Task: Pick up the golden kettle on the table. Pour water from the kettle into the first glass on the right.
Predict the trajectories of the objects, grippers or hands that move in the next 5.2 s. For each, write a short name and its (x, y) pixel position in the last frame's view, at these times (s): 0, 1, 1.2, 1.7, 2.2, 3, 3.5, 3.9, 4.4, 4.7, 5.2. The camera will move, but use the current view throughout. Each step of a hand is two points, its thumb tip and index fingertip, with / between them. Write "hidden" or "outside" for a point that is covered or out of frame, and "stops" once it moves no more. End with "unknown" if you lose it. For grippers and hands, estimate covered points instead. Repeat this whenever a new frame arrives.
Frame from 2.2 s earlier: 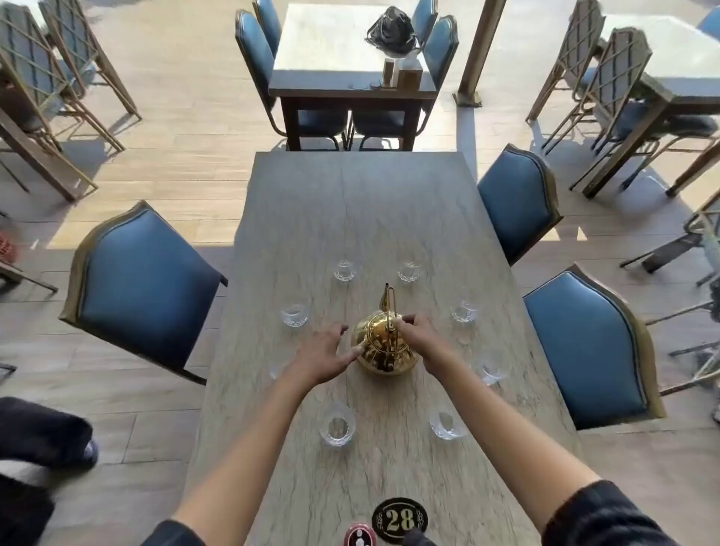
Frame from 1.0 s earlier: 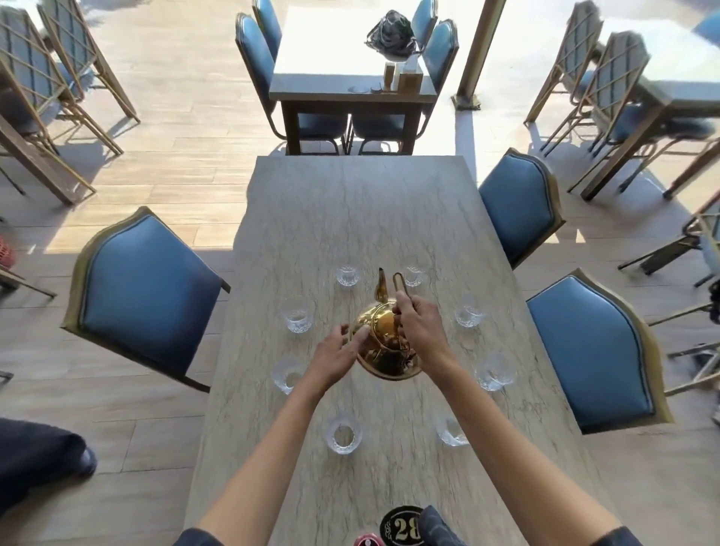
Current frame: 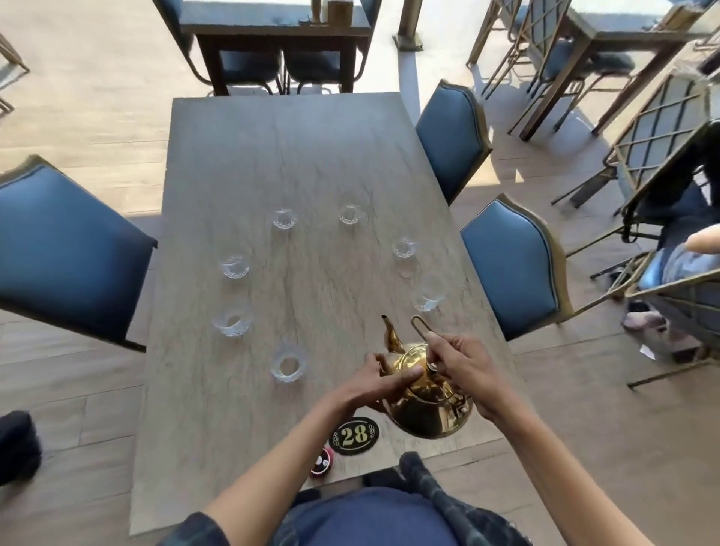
golden kettle: (426, 394) (480, 403) (479, 401) (479, 402) (481, 404) (484, 408) (483, 410) (484, 411) (484, 412) (479, 412) (468, 405)
left hand: (423, 370)/(394, 360) (459, 372)/(461, 389) (457, 371)/(461, 387) (461, 367)/(461, 386) (464, 371)/(467, 390) (461, 374)/(467, 392) (460, 376)/(468, 393) (463, 376)/(469, 394) (461, 378)/(468, 396) (460, 379)/(465, 398) (462, 371)/(438, 381)
right hand: (427, 334)/(427, 362) (453, 340)/(453, 361) (452, 339)/(452, 361) (452, 339)/(453, 360) (453, 341)/(453, 362) (455, 343)/(457, 364) (456, 345)/(456, 366) (457, 347)/(457, 368) stops

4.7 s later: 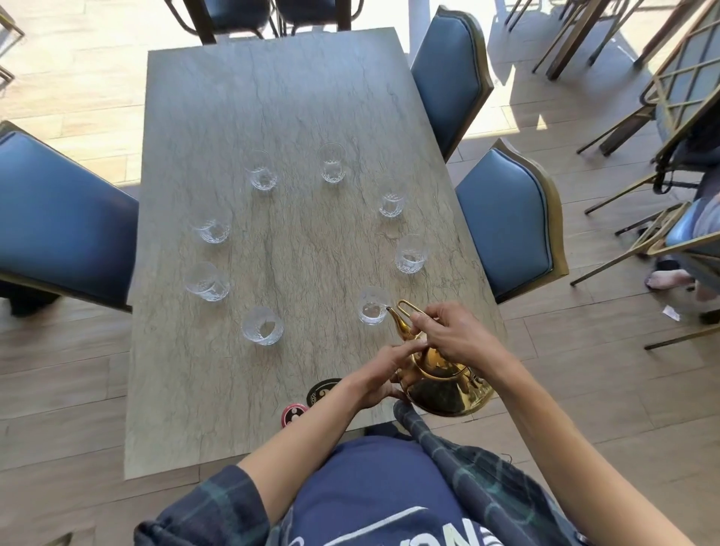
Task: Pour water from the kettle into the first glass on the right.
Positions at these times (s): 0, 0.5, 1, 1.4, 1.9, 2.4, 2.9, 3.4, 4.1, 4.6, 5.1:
golden kettle: (442, 376) (432, 369) (455, 331) (471, 302) (475, 299) (478, 301) (482, 307) stops
left hand: (428, 342)/(432, 361) (427, 334)/(411, 344) (452, 294)/(420, 303) (461, 262)/(449, 286) (463, 263)/(449, 290) (473, 264)/(448, 293) (471, 273)/(456, 298) (467, 273)/(454, 297) (469, 272)/(458, 297) stops
right hand: (413, 311)/(413, 334) (412, 310)/(414, 335) (449, 268)/(444, 291) (454, 236)/(449, 258) (453, 235)/(448, 254) (456, 237)/(452, 257) (458, 241)/(455, 262) (459, 239)/(454, 260) (463, 237)/(458, 258) stops

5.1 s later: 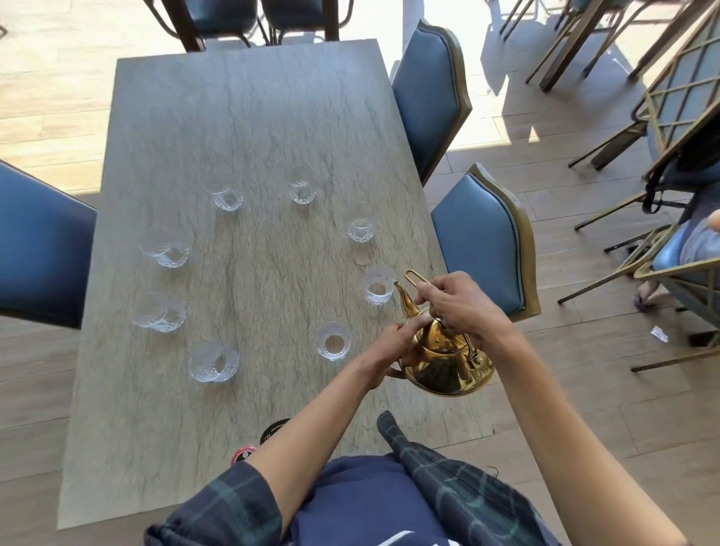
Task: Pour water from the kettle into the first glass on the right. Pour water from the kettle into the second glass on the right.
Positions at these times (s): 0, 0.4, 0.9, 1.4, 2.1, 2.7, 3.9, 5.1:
golden kettle: (446, 355) (447, 354) (446, 355) (446, 356) (415, 352) (350, 305) (370, 266) (384, 271)
left hand: (429, 314)/(427, 337) (429, 314)/(427, 335) (428, 313)/(426, 335) (426, 314)/(423, 332) (422, 309)/(409, 323) (358, 263)/(347, 271) (371, 231)/(369, 259) (380, 232)/(385, 267)
right hand: (419, 283)/(415, 304) (418, 282)/(414, 303) (418, 282)/(414, 304) (417, 282)/(413, 303) (407, 285)/(402, 308) (355, 228)/(343, 240) (370, 185)/(361, 195) (373, 188)/(365, 201)

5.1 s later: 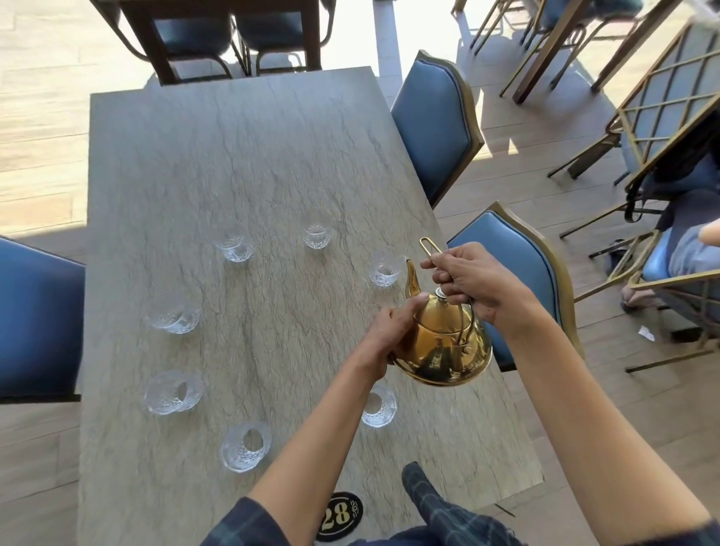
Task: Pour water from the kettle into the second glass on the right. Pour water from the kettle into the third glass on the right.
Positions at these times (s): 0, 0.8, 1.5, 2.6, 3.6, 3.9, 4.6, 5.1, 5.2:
golden kettle: (441, 340) (443, 340) (443, 339) (445, 338) (417, 322) (384, 302) (349, 273) (353, 271) (354, 271)
left hand: (428, 294)/(428, 324) (430, 295)/(427, 324) (427, 294)/(427, 321) (434, 292)/(429, 319) (405, 287)/(391, 296) (372, 260)/(362, 275) (333, 238)/(343, 261) stops
right hand: (429, 256)/(419, 269) (432, 257)/(420, 269) (431, 256)/(421, 267) (432, 255)/(421, 266) (414, 255)/(404, 264) (369, 227)/(360, 242) (320, 201)/(316, 212) stops

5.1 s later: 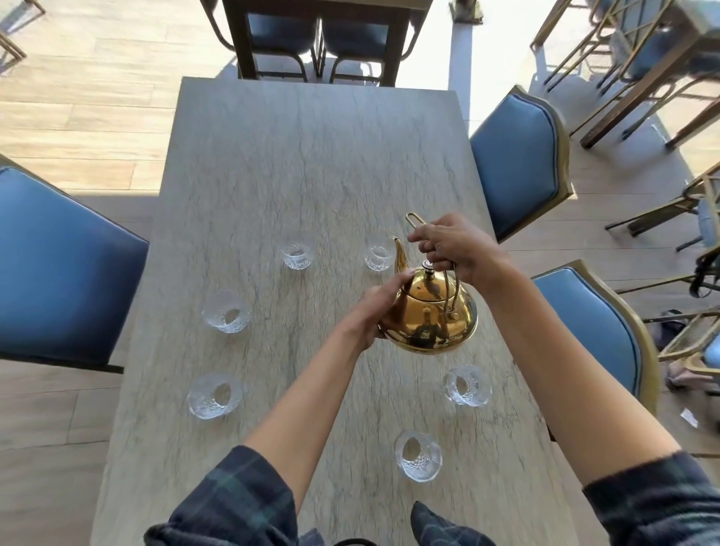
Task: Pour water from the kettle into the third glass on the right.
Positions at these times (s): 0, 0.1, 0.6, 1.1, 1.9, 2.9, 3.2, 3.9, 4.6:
golden kettle: (429, 311) (430, 312) (438, 311) (440, 311) (443, 309) (448, 308) (449, 307) (431, 310) (355, 300)
left hand: (415, 269)/(416, 295) (415, 270)/(417, 294) (423, 267)/(423, 293) (424, 268)/(424, 292) (428, 267)/(425, 291) (434, 266)/(433, 289) (435, 265)/(433, 289) (418, 274)/(419, 295) (345, 262)/(335, 272)
right hand: (415, 234)/(409, 243) (416, 234)/(410, 243) (422, 232)/(417, 242) (424, 232)/(418, 244) (425, 229)/(419, 241) (428, 229)/(423, 238) (429, 228)/(423, 238) (428, 235)/(418, 242) (344, 228)/(334, 241)

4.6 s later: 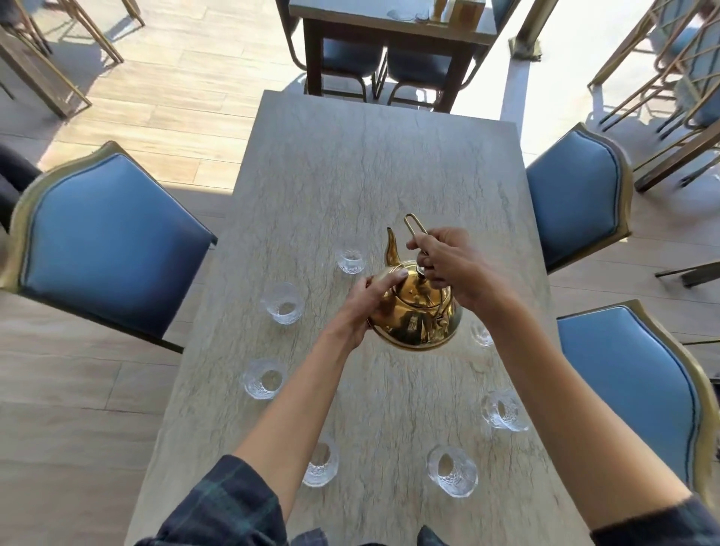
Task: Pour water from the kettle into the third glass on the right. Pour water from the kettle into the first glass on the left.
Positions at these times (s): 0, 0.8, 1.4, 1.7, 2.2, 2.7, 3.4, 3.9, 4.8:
golden kettle: (414, 306) (392, 309) (398, 311) (402, 311) (403, 305) (404, 302) (403, 308) (401, 310) (402, 303)
left hand: (409, 270)/(390, 280) (378, 268)/(378, 292) (381, 273)/(384, 295) (384, 270)/(385, 294) (384, 268)/(388, 292) (384, 263)/(390, 286) (385, 268)/(393, 292) (384, 271)/(391, 292) (383, 265)/(389, 286)
right hand: (418, 238)/(406, 248) (374, 235)/(366, 244) (378, 236)/(370, 247) (380, 235)/(373, 245) (377, 229)/(372, 241) (378, 227)/(373, 238) (378, 231)/(371, 242) (377, 232)/(373, 246) (377, 227)/(372, 238)

